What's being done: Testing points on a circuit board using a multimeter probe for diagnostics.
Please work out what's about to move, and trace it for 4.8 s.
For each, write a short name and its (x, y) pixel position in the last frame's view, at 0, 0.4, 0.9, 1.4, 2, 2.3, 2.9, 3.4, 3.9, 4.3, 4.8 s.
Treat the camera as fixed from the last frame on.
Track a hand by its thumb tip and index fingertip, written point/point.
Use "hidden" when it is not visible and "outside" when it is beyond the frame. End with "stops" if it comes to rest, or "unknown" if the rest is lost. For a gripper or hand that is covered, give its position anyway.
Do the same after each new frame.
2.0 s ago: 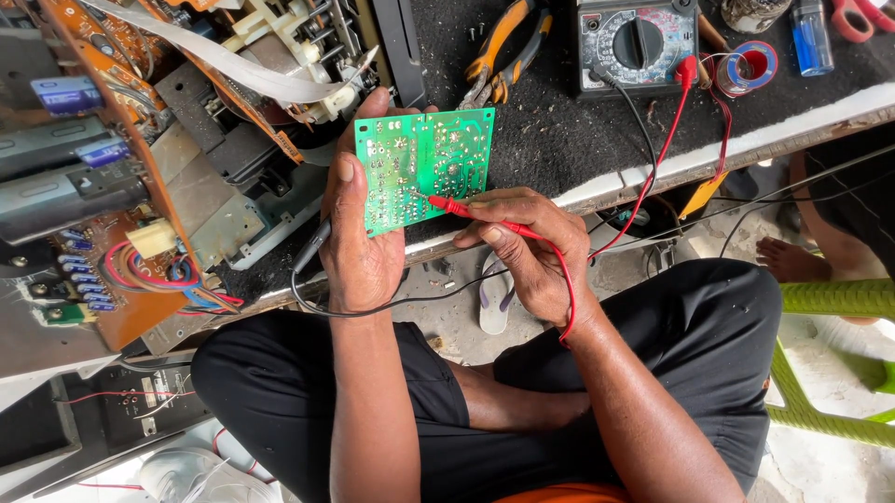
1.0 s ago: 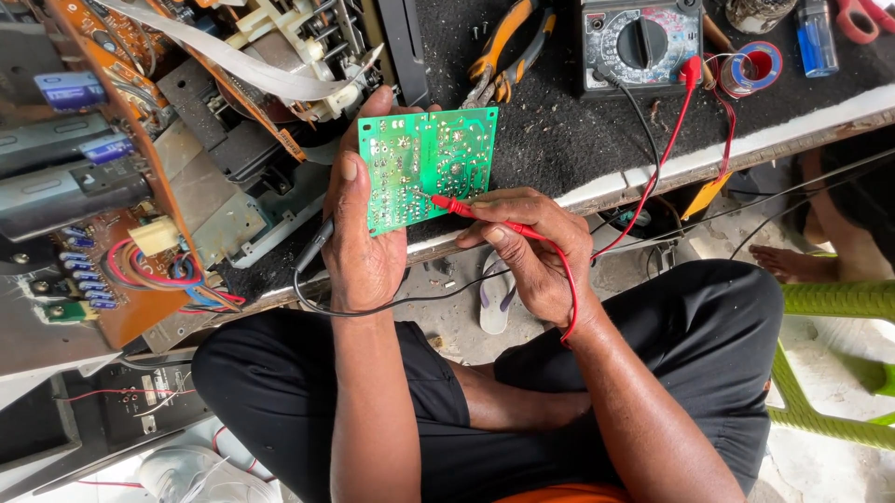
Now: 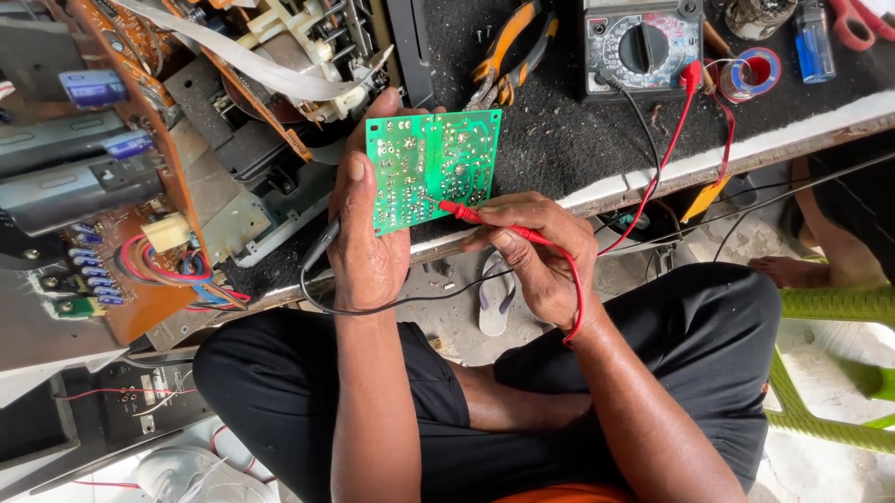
red multimeter probe: (485, 219) (491, 263) (487, 341) (473, 335) (491, 350) stops
right hand: (499, 236)/(486, 220) (512, 279)/(495, 262) (469, 345)/(474, 347) (459, 350)/(451, 343) (458, 363)/(484, 373) (467, 363)/(496, 374) (475, 355)/(495, 355) stops

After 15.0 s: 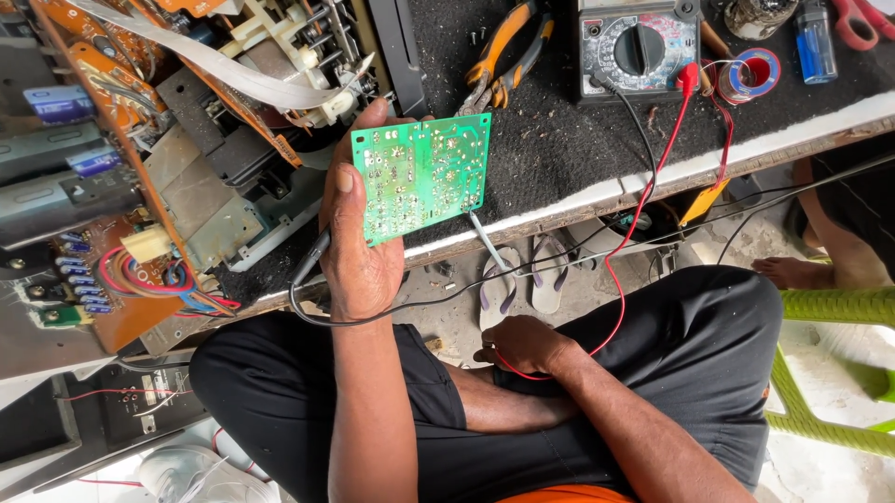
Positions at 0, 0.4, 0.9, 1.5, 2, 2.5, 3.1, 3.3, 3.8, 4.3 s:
green circuit board: (421, 176) (421, 175) (422, 175) (428, 178) (433, 190) (420, 178) (404, 188) (396, 193) (398, 190) (430, 179)
black multimeter probe: (313, 254) (313, 253) (314, 254) (327, 252) (353, 245) (340, 239) (332, 247) (325, 254) (304, 258) (322, 258)
left hand: (343, 172)/(375, 111) (346, 172)/(376, 110) (347, 170)/(375, 110) (360, 174)/(394, 115) (388, 175)/(413, 121) (372, 177)/(368, 114) (359, 179)/(370, 120) (343, 184)/(375, 120) (326, 187)/(370, 120) (355, 178)/(392, 122)
right hand: (478, 356)/(494, 353) (477, 356)/(494, 353) (478, 355)/(494, 353) (471, 360)/(493, 360) (461, 366)/(479, 369) (471, 361)/(489, 363) (472, 362)/(486, 363) (472, 362)/(487, 362) (475, 360)/(495, 361) (487, 355)/(503, 351)

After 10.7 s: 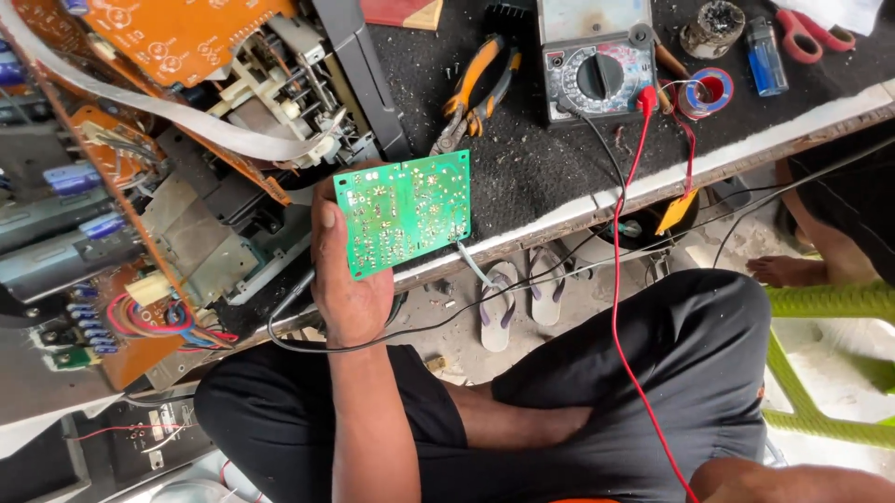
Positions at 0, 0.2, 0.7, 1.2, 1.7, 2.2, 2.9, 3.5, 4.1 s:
red multimeter probe: hidden hidden (477, 378) (496, 364) stops
left hand: (325, 208)/(359, 180) (326, 211)/(356, 180) (328, 214)/(357, 170) (325, 207)/(347, 173) (326, 207)/(342, 172) (324, 213)/(343, 173) (322, 210)/(349, 173) (319, 210)/(351, 185) (320, 210)/(356, 192)

